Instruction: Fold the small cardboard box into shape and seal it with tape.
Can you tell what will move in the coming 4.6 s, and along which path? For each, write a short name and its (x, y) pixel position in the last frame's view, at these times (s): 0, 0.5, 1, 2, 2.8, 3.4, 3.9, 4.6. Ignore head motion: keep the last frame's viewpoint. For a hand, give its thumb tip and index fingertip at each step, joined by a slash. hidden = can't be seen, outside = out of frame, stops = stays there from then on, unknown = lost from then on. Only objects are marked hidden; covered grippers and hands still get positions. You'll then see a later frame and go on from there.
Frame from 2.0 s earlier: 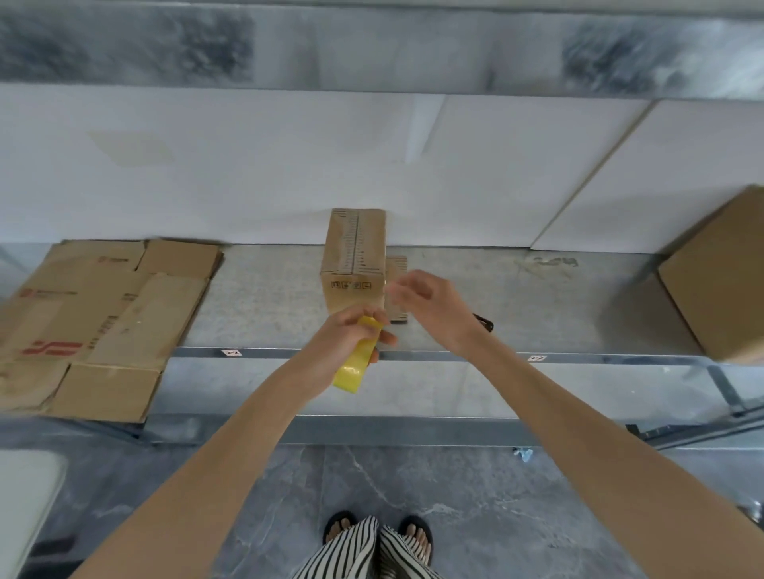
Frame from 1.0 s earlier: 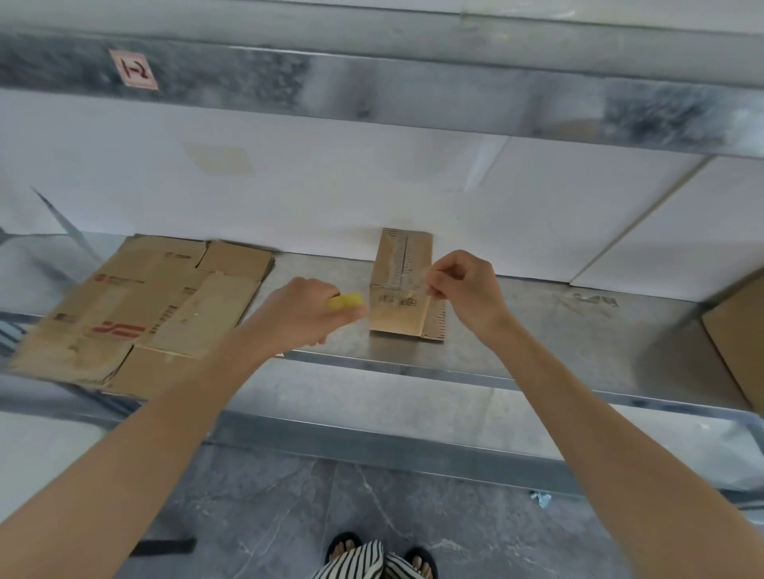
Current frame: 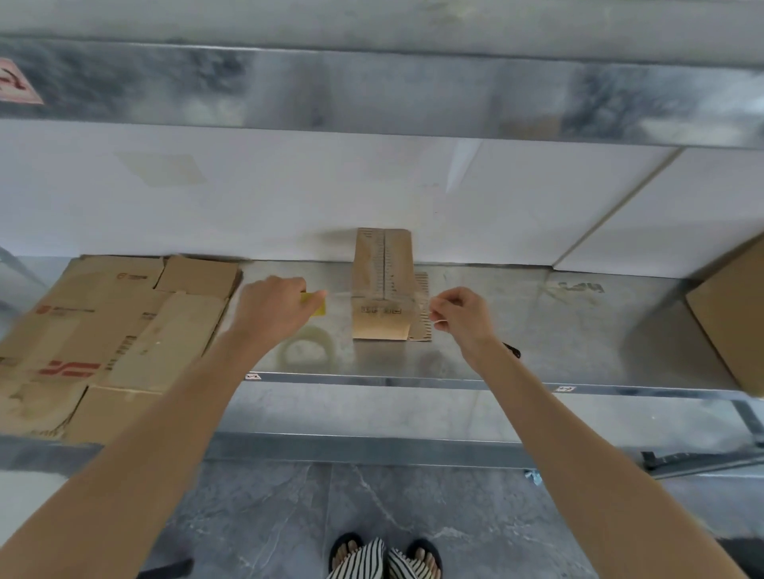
small cardboard box: (383, 282) (383, 282) (370, 270) (379, 301) (397, 298) stops
yellow tape roll: (310, 303) (328, 307) (329, 320) (399, 359) (409, 413) (400, 415) (395, 410) (391, 409)
black thread snips: (512, 351) (512, 351) (512, 351) (512, 351) (512, 351) (493, 334) (478, 348) (453, 372)
left hand: (322, 285)/(295, 304) (338, 300)/(317, 315) (324, 332)/(324, 335) (406, 358)/(403, 339) (424, 374)/(427, 379) (413, 381)/(413, 378) (408, 366)/(409, 370) (404, 366)/(405, 373)
right hand: (435, 302)/(434, 302) (413, 307)/(420, 303) (344, 292)/(380, 249) (408, 325)/(381, 264) (441, 287)/(445, 270) (491, 336)/(496, 342) (439, 371)/(442, 395) (449, 368)/(451, 381)

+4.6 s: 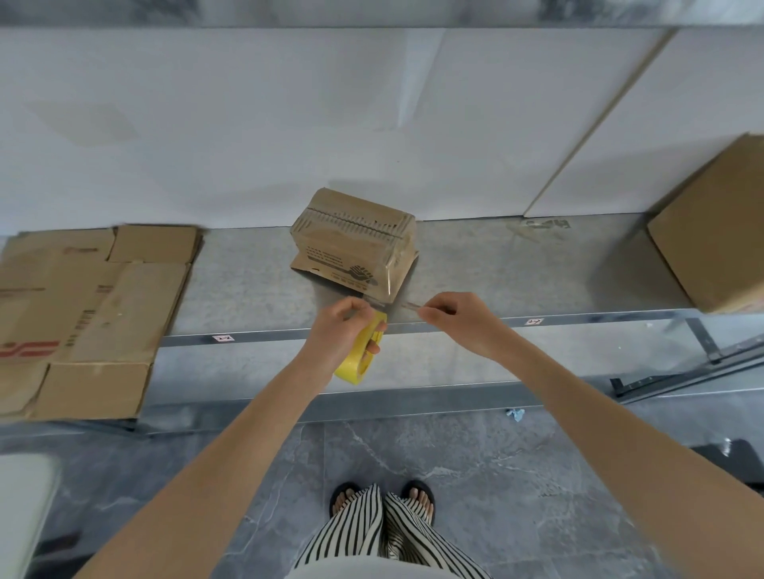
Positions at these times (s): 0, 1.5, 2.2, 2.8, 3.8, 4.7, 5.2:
small cardboard box: (355, 244) (346, 240) (336, 251) (346, 249) (345, 247) (341, 254) (353, 258)
yellow tape roll: (361, 347) (308, 305) (238, 300) (230, 299) stops
black thread snips: (420, 308) (437, 271) stops
left hand: (373, 308)/(374, 314) (317, 294)/(325, 306) (256, 330)/(266, 284) (332, 262)/(315, 232) (345, 278)/(326, 236) (331, 288)/(319, 242) (340, 263)/(318, 238)
right hand: (419, 308)/(422, 321) (361, 292)/(377, 243) (356, 300)/(352, 249) (351, 278)/(351, 256) (353, 278)/(355, 247) (368, 279)/(357, 244) (357, 287)/(355, 265)

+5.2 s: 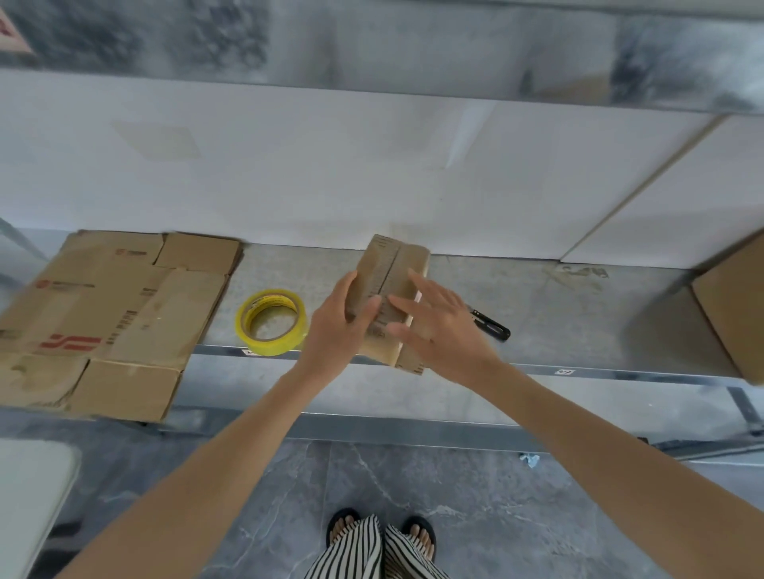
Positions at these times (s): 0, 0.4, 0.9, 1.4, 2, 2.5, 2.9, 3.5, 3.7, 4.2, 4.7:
small cardboard box: (389, 293) (400, 306) (391, 305) (386, 300) (372, 293) (364, 313) stops
yellow tape roll: (271, 321) (271, 321) (271, 321) (271, 321) (276, 325) (254, 290) (263, 291) (286, 299) (298, 305) (265, 384) (267, 349)
left hand: (375, 295)/(356, 266) (380, 287)/(370, 259) (358, 299)/(362, 262) (385, 307)/(356, 264) (285, 308)/(282, 314) (268, 313)/(267, 310) (291, 308)/(282, 311) (300, 288)/(291, 293) (309, 295)/(309, 292) (284, 318)/(254, 353) (286, 309)/(257, 328)
right hand: (390, 321)/(388, 296) (409, 282)/(411, 257) (417, 292)/(417, 261) (401, 295)/(409, 261) (385, 295)/(392, 257) (347, 281)/(329, 246) (316, 283)/(310, 269) (362, 274)/(347, 266) (354, 274)/(352, 270) (414, 295)/(417, 294) (440, 317)/(442, 316)

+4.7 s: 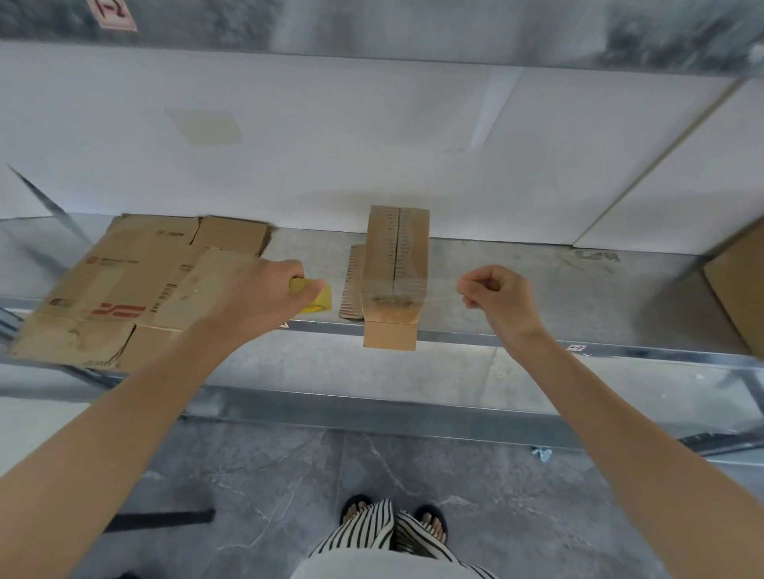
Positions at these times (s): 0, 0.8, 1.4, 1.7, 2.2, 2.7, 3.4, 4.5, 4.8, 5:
small cardboard box: (395, 270) (406, 254) (417, 243) (416, 245) (402, 248) stops
yellow tape roll: (308, 296) (359, 262) (398, 273) (418, 281) (404, 283) (415, 289) (394, 306) (365, 307) stops
black thread snips: (506, 271) (506, 271) (506, 271) (506, 271) (506, 271) (520, 288) (519, 295) (406, 310) stops
left hand: (318, 274)/(291, 291) (375, 268)/(345, 281) (409, 270)/(381, 288) (418, 291)/(407, 296) (411, 290)/(398, 276) (422, 297)/(420, 277) (412, 290)/(408, 270) (395, 290)/(399, 283) stops
right hand: (458, 287)/(460, 284) (443, 272)/(437, 273) (440, 223)/(446, 224) (420, 269)/(450, 229) (421, 268)/(429, 223) (519, 290)/(491, 262) (525, 312)/(528, 311) (425, 302)/(414, 316) stops

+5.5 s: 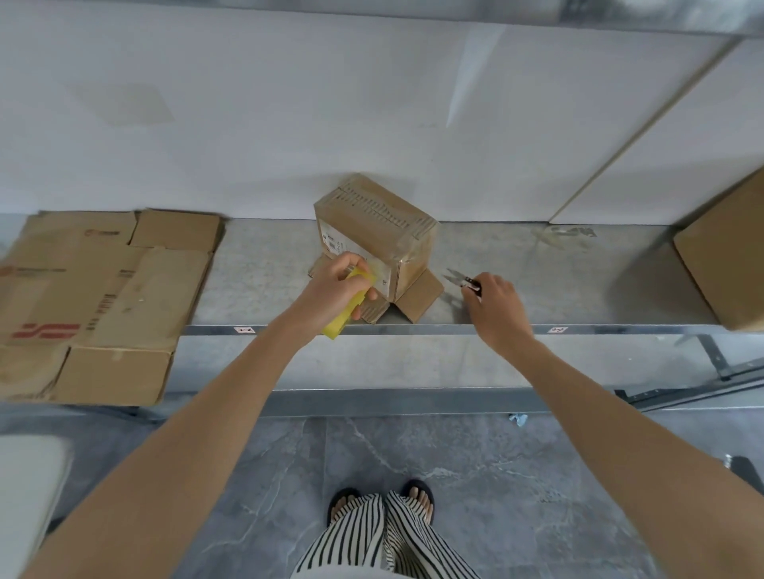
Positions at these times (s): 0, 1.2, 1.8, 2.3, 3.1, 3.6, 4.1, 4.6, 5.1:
small cardboard box: (376, 236) (362, 246) (369, 250) stops
yellow tape roll: (345, 304) (308, 284) (288, 291) (262, 294) (256, 289) stops
left hand: (369, 282)/(373, 276) (320, 276)/(328, 282) (302, 280)/(302, 287) (286, 302)/(286, 255) (340, 245)/(349, 242) (356, 255)/(341, 226) (362, 265)/(343, 226) (354, 282)/(351, 216) (364, 273)/(347, 223)
right hand: (468, 285)/(475, 288) (359, 249)/(378, 214) (353, 253)/(382, 220) (355, 251)/(381, 220) (379, 244)/(378, 220) (383, 245)/(376, 224) (376, 270)/(377, 226) (408, 280)/(376, 220) (385, 274)/(376, 225)

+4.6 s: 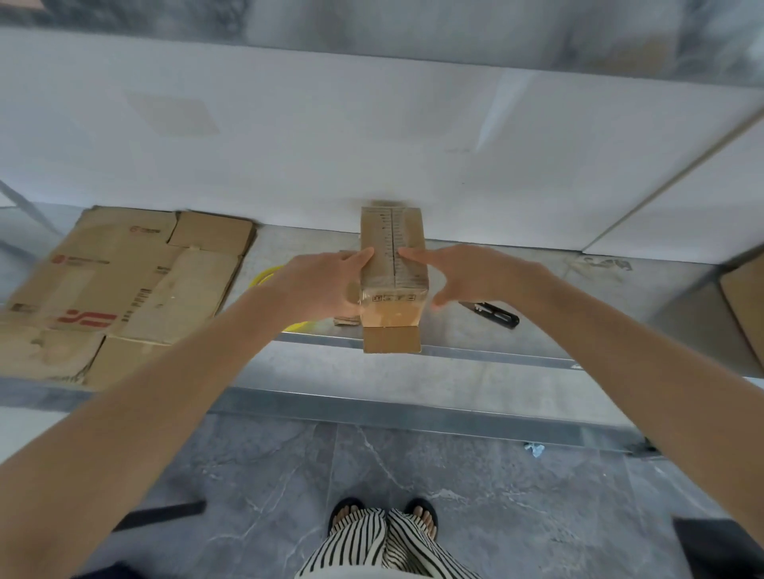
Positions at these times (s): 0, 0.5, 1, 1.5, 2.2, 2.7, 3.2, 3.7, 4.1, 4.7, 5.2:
small cardboard box: (393, 270) (393, 270) (392, 267) (407, 261) (402, 268) (409, 270) (404, 271) (403, 270) (461, 269) (681, 308) (752, 313)
left hand: (373, 300)/(376, 234) (384, 292)/(372, 241) (383, 278)/(378, 251) (440, 301)/(416, 252) (381, 284)/(376, 249) (438, 310)/(436, 275) (380, 293)/(375, 258) (386, 280)/(374, 240) (401, 251)/(399, 212) (601, 287)/(591, 248) (757, 330)/(742, 291)
right hand: (427, 303)/(400, 240) (405, 295)/(400, 245) (407, 271)/(420, 243) (433, 271)/(446, 260) (437, 295)/(429, 255) (430, 279)/(433, 260) (453, 285)/(455, 244) (456, 279)/(457, 246) (521, 280)/(522, 241) outside outside

